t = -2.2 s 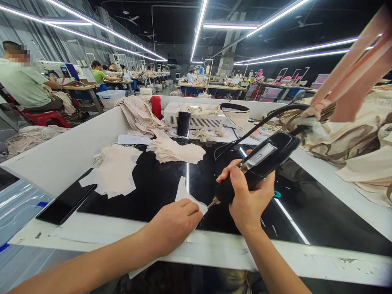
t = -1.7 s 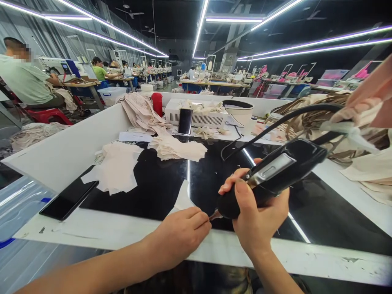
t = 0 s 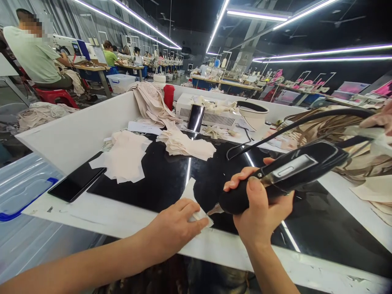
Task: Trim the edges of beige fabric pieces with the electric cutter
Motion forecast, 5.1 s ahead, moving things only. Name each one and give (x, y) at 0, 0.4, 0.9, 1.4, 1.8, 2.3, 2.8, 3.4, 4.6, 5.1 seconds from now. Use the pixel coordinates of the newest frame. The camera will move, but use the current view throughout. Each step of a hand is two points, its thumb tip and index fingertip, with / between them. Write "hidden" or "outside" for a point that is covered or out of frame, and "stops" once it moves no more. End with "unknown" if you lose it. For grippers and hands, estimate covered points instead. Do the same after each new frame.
black electric cutter: (282, 176) (271, 168) (269, 167) (269, 168) (255, 162) (248, 157) (251, 158) (254, 157) (244, 148) (251, 148)
beige fabric piece: (193, 208) (192, 209) (186, 222) (186, 222) (186, 222) (187, 221) (181, 225) (187, 223) (187, 221) (186, 223)
left hand: (194, 223)/(208, 222) (195, 223)/(208, 221) (196, 225)/(198, 211) (191, 224)/(198, 211) (192, 225)/(198, 211) (194, 225)/(198, 211) (190, 195)/(196, 198) (183, 203)/(189, 203) (184, 204)/(190, 203) (183, 201)/(190, 201)
right hand: (247, 173)/(265, 161) (239, 165)/(258, 155) (235, 166)/(255, 156) (235, 166)/(256, 156) (228, 160)/(250, 151) (221, 156)/(241, 147) (221, 157)/(242, 149) (223, 158)/(244, 149) (216, 149)/(235, 140) (224, 149)/(241, 145)

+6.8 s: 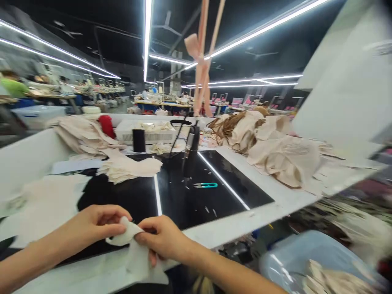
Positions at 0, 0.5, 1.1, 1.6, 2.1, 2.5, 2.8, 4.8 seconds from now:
beige fabric piece: (136, 249) (123, 204) (132, 170) (135, 169) stops
beige fabric piece: (43, 208) (43, 208) (43, 208) (43, 208) (43, 208) (43, 208) (43, 208) (109, 230)
left hand: (127, 232)/(122, 232) (107, 183)/(104, 187) (118, 170)/(122, 170) (117, 174)/(123, 172) (131, 157)/(135, 158) (136, 168)/(135, 164) (133, 171)/(130, 164) (115, 206)/(108, 208)
right hand: (133, 239)/(132, 245) (128, 203)/(133, 206) (152, 169)/(147, 168) (158, 176)/(147, 171) (145, 173)/(139, 167) (142, 172)/(140, 172) (149, 172)/(143, 173) (134, 198)/(126, 219)

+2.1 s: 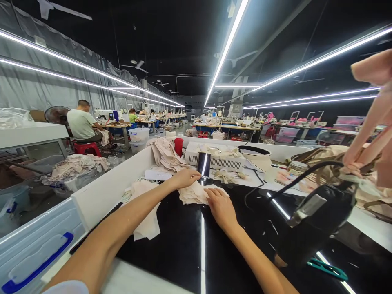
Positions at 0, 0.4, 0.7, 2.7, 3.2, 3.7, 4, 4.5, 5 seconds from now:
beige fabric piece: (145, 208) (145, 208) (145, 208) (190, 257) (193, 277) (201, 286) (214, 225) (214, 266) (201, 271)
left hand: (199, 178)/(202, 179) (200, 189)/(199, 185) (196, 191)/(194, 183) (193, 229)/(184, 228) (207, 244)/(197, 253) (211, 262)/(203, 267) (186, 221)/(186, 224) (214, 260)/(215, 264) (232, 279)/(231, 289)
right hand: (210, 198)/(204, 190) (207, 196)/(204, 195) (213, 199)/(207, 198) (212, 230)/(199, 250) (209, 277)/(210, 289) unknown

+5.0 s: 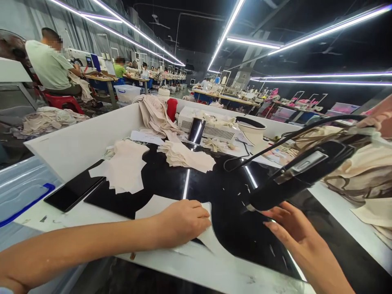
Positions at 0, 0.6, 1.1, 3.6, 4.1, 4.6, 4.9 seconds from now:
black electric cutter: (300, 171) (268, 164) (258, 163) (254, 165) (251, 165) (278, 170) (300, 185)
beige fabric piece: (178, 219) (174, 221) (172, 219) (170, 220) (170, 218) (170, 216) (167, 211)
left hand: (203, 224)/(201, 229) (212, 228)/(207, 229) (212, 227)/(210, 228) (212, 230)/(210, 225) unknown
right hand: (268, 219)/(269, 202) (244, 163)/(268, 156) (244, 165)/(260, 153) (240, 168)/(255, 156) (237, 168)/(253, 157) (257, 172)/(276, 160) (271, 186)/(290, 171)

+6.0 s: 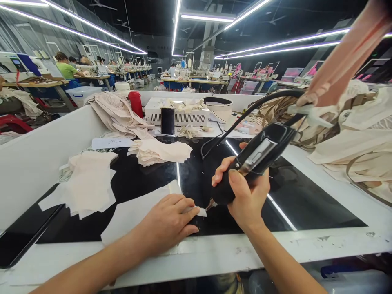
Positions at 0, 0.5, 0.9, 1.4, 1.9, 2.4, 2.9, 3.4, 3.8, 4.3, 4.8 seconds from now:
black electric cutter: (252, 160) (250, 159) (253, 159) (249, 161) (250, 159) (259, 164) (258, 166) (261, 167) (261, 168) (242, 158) (248, 157)
beige fabric piece: (147, 212) (148, 208) (148, 208) (148, 208) (148, 208) (148, 209) (148, 207) (150, 206) (154, 209) stops
left hand: (197, 229)/(200, 211) (196, 229)/(199, 211) (197, 230)/(200, 213) (197, 229)/(200, 212) (197, 228)/(200, 212) (196, 228)/(202, 213) (189, 211)/(196, 208) (187, 210)/(194, 211) (185, 214)/(194, 216) stops
right hand: (226, 168)/(239, 159) (224, 164)/(237, 161) (224, 166)/(238, 161) (223, 166)/(237, 162) (223, 167)/(237, 162) (226, 171)/(241, 166) (227, 173)/(241, 168) (230, 175)/(246, 154) (231, 175)/(248, 154) (215, 163)/(233, 145) (218, 165)/(237, 145)

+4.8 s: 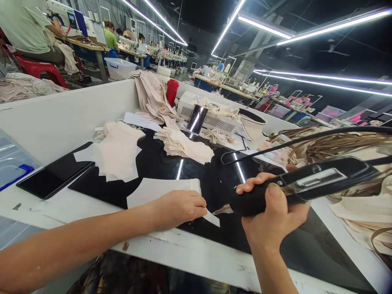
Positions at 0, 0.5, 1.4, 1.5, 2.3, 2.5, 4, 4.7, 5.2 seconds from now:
black electric cutter: (303, 184) (305, 189) (311, 195) (310, 195) (299, 184) (291, 180) (269, 166) (274, 172) (271, 176)
beige fabric piece: (168, 196) (168, 195) (166, 195) (166, 195) (178, 213) (176, 221) (177, 215) stops
left hand: (197, 211)/(202, 218) (196, 209)/(204, 218) (195, 209)/(203, 217) (195, 210)/(203, 217) (191, 202)/(189, 206) (195, 200)/(195, 201) (194, 208)/(196, 199) (194, 208)/(196, 200) (194, 209)/(199, 200)
right hand: (263, 180)/(289, 168) (266, 182)/(294, 171) (270, 189)/(297, 175) (269, 189)/(297, 175) (271, 175)/(285, 178) (264, 174)/(277, 176) (245, 163)/(256, 158) (248, 169)/(259, 165) (243, 174)/(255, 171)

